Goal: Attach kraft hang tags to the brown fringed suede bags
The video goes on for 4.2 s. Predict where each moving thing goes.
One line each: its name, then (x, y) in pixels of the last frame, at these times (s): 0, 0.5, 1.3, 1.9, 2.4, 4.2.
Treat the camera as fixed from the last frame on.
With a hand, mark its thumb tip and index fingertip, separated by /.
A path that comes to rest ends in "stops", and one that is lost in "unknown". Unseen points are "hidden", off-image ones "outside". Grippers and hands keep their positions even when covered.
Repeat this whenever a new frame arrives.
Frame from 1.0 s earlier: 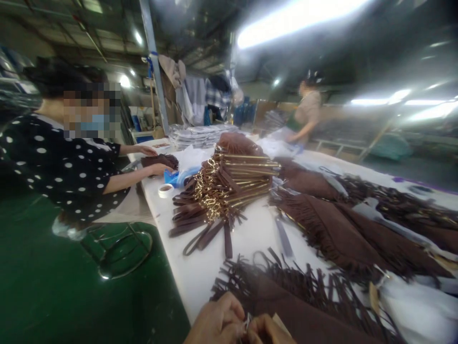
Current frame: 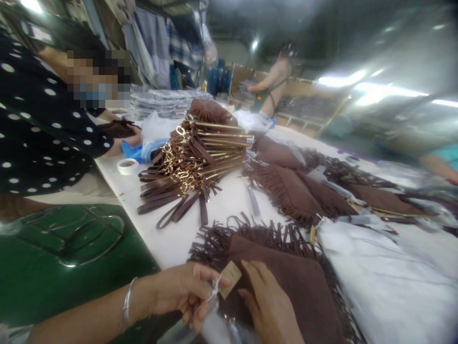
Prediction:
brown fringed suede bag: (279, 285) (279, 285) (279, 285) (277, 276) (286, 282) (314, 285)
kraft hang tag with string: (230, 279) (227, 280) (246, 268) (260, 258) (260, 258) (242, 255)
left hand: (213, 302)/(229, 292) (221, 294)/(220, 265) (224, 276)/(230, 286) (176, 223)/(171, 212) (212, 264)/(224, 255) (245, 301)/(260, 289)
right hand: (250, 289)/(241, 264) (239, 285)/(232, 279) (240, 280)/(237, 293) (252, 297)/(248, 280) (264, 304)/(262, 295) (291, 325)/(303, 304)

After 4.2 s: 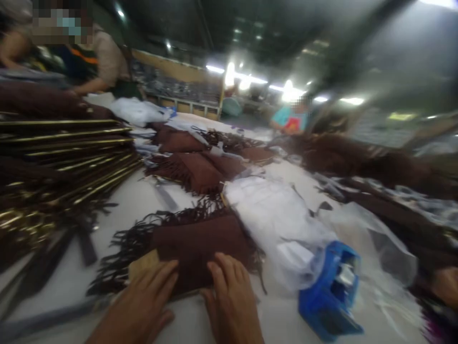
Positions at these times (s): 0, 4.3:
brown fringed suede bag: (195, 248) (205, 243)
left hand: (165, 304)/(177, 279) (176, 253)/(186, 250)

